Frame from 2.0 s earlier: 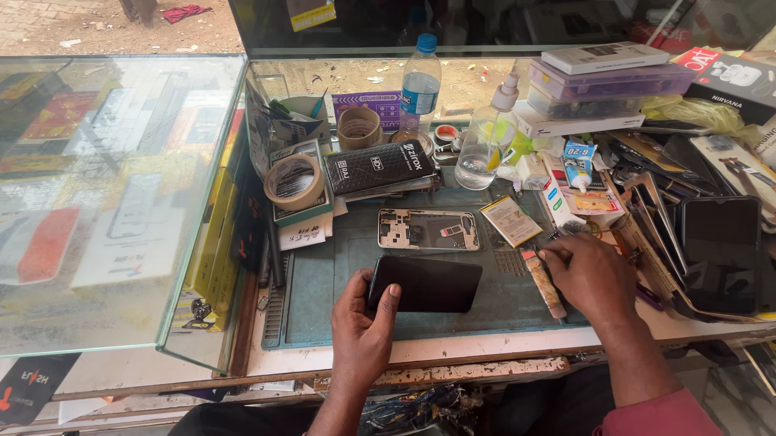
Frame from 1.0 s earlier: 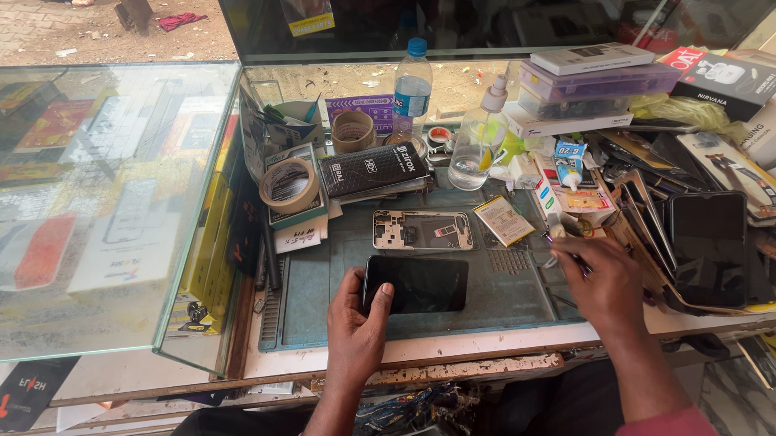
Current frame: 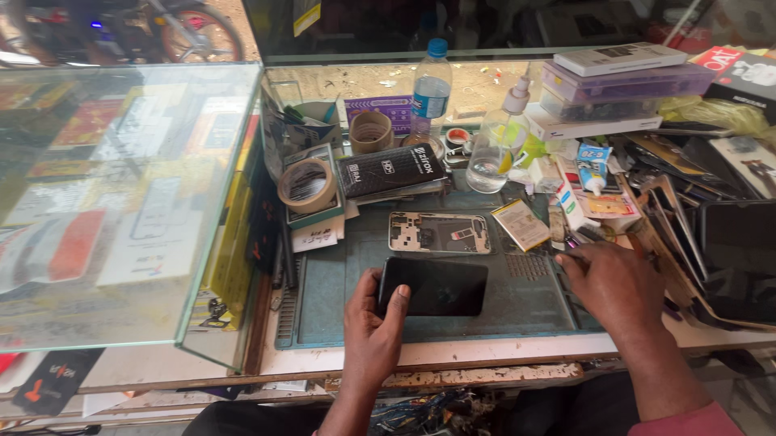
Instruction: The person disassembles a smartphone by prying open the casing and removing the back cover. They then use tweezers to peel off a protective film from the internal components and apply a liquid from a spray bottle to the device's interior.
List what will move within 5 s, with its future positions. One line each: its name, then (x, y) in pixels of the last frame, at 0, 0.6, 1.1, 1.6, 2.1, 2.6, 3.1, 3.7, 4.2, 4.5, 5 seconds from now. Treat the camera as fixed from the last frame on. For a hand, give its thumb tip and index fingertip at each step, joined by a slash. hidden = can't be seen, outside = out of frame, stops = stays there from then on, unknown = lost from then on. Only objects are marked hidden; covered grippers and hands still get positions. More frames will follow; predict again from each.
black phone display panel: (435, 287) (434, 290) (428, 286) (431, 285) (466, 279) (466, 277) (463, 282) (467, 296) (460, 289) (455, 289) (463, 292)
thin metal pry blade: hidden hidden (564, 308) (511, 278) (510, 264) (507, 257) (502, 262) (503, 280) (501, 282) (504, 291) (507, 287)
left hand: (403, 286)/(404, 281) (401, 286)/(398, 280) (391, 274)/(390, 266) (417, 254)/(418, 247) (489, 278)/(466, 254) (503, 288)/(464, 251) (499, 290)/(467, 254) (512, 299)/(471, 269) (503, 295)/(468, 268) (498, 295)/(465, 264) (506, 294)/(471, 269)
right hand: (562, 261)/(576, 261) (568, 274)/(570, 262) (555, 281)/(552, 272) (514, 284)/(527, 259) (527, 269)/(532, 256) (522, 267)/(526, 257) (518, 265)/(516, 252) (518, 286)/(512, 273) (516, 294)/(514, 277) (518, 304)/(519, 289) (513, 299)/(512, 283)

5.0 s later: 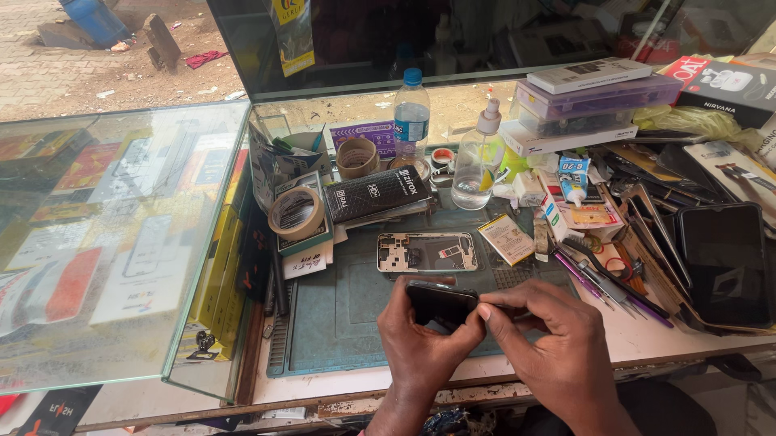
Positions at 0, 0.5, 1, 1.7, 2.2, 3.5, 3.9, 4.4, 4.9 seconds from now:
thin metal pry blade: (480, 300) (492, 305) (489, 307) (496, 316) (488, 331) hidden hidden hidden hidden
left hand: (481, 307)/(447, 284) (490, 317)/(451, 283) (478, 325)/(449, 280) (487, 303)/(457, 285) (485, 299)/(459, 284) (485, 301)/(455, 279) stops
right hand: (487, 312)/(485, 296) (493, 310)/(504, 305) (490, 317)/(504, 330) (508, 332)/(508, 325) (497, 343)/(500, 331) (484, 350)/(484, 336) (463, 338)/(462, 355) (480, 356)/(476, 342) (469, 346)/(476, 360)

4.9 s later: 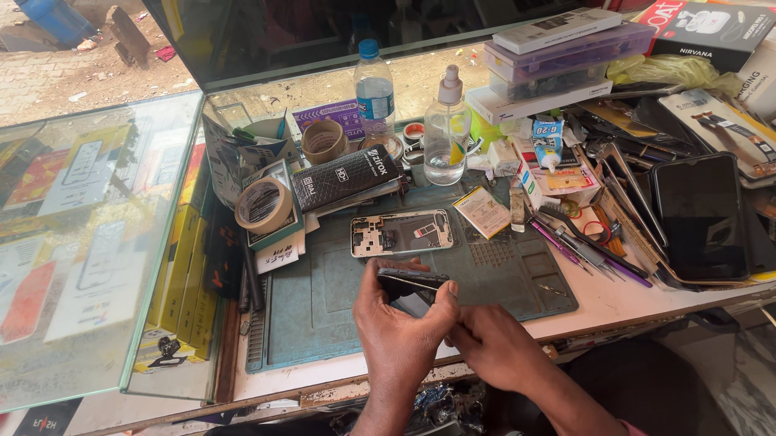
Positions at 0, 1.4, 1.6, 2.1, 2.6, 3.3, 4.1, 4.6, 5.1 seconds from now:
black phone display panel: (410, 292) (467, 301) (468, 300) (478, 308) (479, 312) (457, 319) (411, 319) (406, 318) (408, 313)
phone body with metal midframe: (412, 277) (468, 287) (469, 287) (480, 291) (483, 293) (456, 295) (412, 306) (407, 304) (411, 298)
thin metal pry blade: hidden (497, 289) (492, 289) (488, 290) (491, 292) (503, 304) (453, 329) (455, 337) (456, 330)
left hand: (449, 288)/(420, 269) (508, 309)/(464, 278) (514, 307)/(468, 278) (523, 319)/(483, 290) (522, 334)/(487, 291) (509, 345)/(372, 272) (458, 365)/(337, 250) (456, 373)/(347, 251) (461, 352)/(362, 252)
right hand: (447, 327)/(456, 340) (508, 302)/(499, 271) (503, 303)/(497, 272) (505, 302)/(507, 286) (525, 313)/(504, 292) (514, 316)/(526, 303) (455, 342)/(463, 331) (459, 345)/(466, 337) (460, 337)/(467, 330)

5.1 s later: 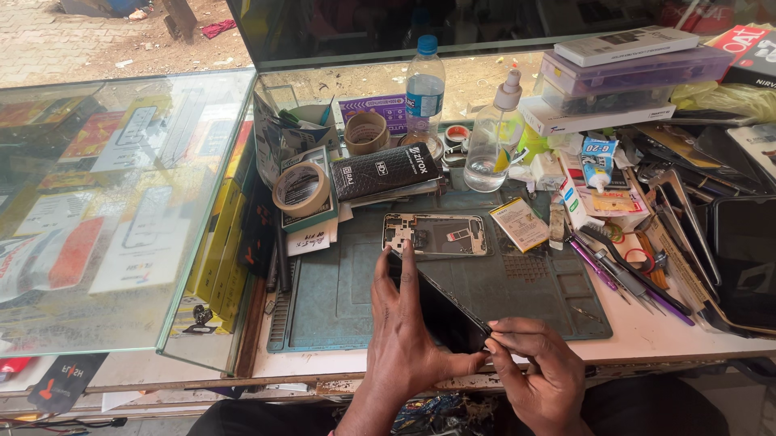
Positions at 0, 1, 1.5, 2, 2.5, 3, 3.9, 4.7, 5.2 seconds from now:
thin metal pry blade: (489, 335) (480, 323) (476, 323) (475, 312) (465, 314) (475, 304) (444, 296) (448, 277) (421, 276)
left hand: (491, 359)/(402, 243) (485, 353)/(411, 250) (480, 362)/(408, 248) (476, 356)/(409, 249) (475, 355)/(411, 250) (478, 351)/(411, 250) (475, 354)/(409, 250) (474, 348)/(395, 256) (475, 348)/(396, 259)
right hand: (491, 344)/(500, 337) (485, 328)/(480, 320) (496, 332)/(484, 324) (484, 316)/(490, 315) (475, 320)/(477, 313) (485, 307)/(488, 306) (452, 304)/(461, 295) (458, 279)/(462, 274) (432, 281)/(437, 276)

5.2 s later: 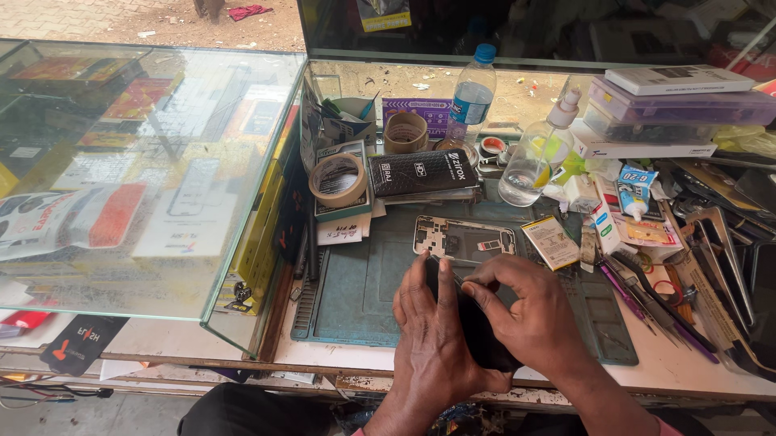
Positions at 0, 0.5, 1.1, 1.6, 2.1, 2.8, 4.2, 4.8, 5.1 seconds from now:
black phone display panel: (475, 325) (482, 327) (483, 328) (483, 329) (482, 326) (456, 321) (403, 297) (425, 310) (433, 317)
phone body with metal midframe: (475, 303) (496, 319) (508, 314) (508, 316) (504, 310) (514, 300) (484, 329) (495, 320) (495, 320)
thin metal pry blade: (462, 282) (470, 281) (605, 298) (595, 317) stops
left hand: (504, 362)/(440, 262) (506, 371)/(449, 261) (505, 368)/(458, 256) (503, 370)/(456, 257) (523, 378)/(443, 261) (524, 400)/(403, 250) (312, 294)/(423, 250) (344, 289)/(435, 260) (351, 293)/(446, 274)
right hand: (471, 289)/(476, 284) (483, 291)/(479, 279) (616, 306)/(617, 302) (556, 357)/(541, 321) (530, 353)/(534, 333) (551, 346)/(552, 331) (507, 308)/(505, 303) (513, 318)/(515, 288) (454, 367)/(459, 306)

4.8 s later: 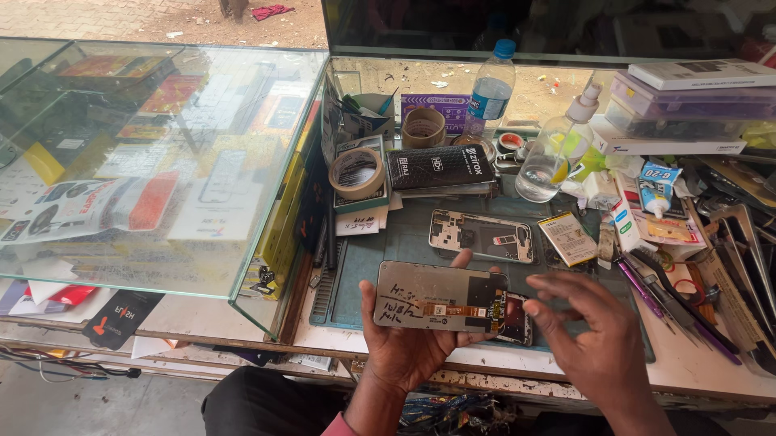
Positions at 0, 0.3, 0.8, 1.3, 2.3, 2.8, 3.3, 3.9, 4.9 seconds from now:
black phone display panel: (440, 298) (448, 305) (474, 300) (495, 306) outside outside hidden hidden hidden
phone body with metal midframe: (514, 320) (514, 320) (514, 320) (514, 320) (514, 320) (514, 320) (489, 301) (480, 302) (512, 290)
left hand: (361, 276)/(450, 249) (368, 281)/(461, 263) (386, 280)/(458, 275) (445, 287)/(463, 281) (431, 294)/(431, 274) (441, 298)/(437, 275) (455, 330)/(433, 249) (448, 335)/(422, 269) (435, 288)/(433, 278)
right hand: (528, 307)/(530, 278) (468, 354)/(473, 293) (491, 345)/(504, 306) (510, 350)/(545, 318) outside outside (583, 334)/(595, 309) (519, 342)/(535, 303) (568, 312)/(569, 294)

